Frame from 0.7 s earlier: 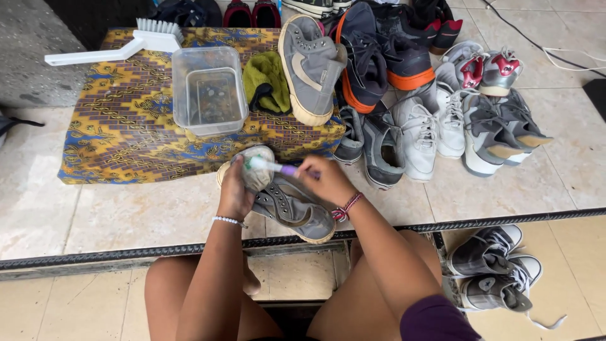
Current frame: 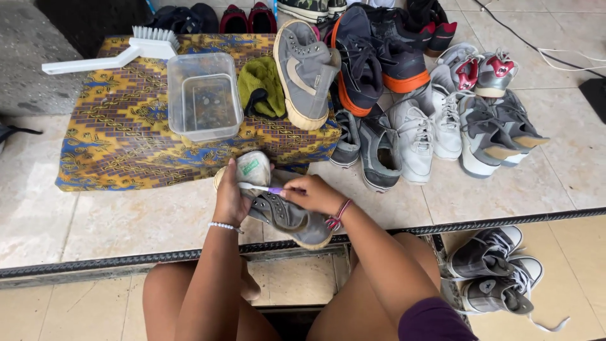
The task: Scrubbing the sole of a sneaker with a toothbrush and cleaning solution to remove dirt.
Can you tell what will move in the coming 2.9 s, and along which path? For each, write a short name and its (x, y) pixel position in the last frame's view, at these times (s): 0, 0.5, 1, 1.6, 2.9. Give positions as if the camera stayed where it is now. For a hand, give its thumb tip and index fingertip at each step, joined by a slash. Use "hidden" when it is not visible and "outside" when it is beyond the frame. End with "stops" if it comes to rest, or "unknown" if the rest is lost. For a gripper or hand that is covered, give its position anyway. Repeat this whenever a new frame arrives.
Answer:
purple and white toothbrush: (269, 189) (268, 188) (263, 186) (273, 175) (292, 172)
left hand: (234, 157)/(252, 155) (238, 162)/(251, 156) (229, 165)/(250, 156) (230, 167)/(247, 160) (254, 162)/(265, 171)
right hand: (286, 196)/(283, 198) (284, 194)/(280, 189) (279, 189)/(280, 188) (282, 183)/(286, 178) (296, 173)/(316, 164)

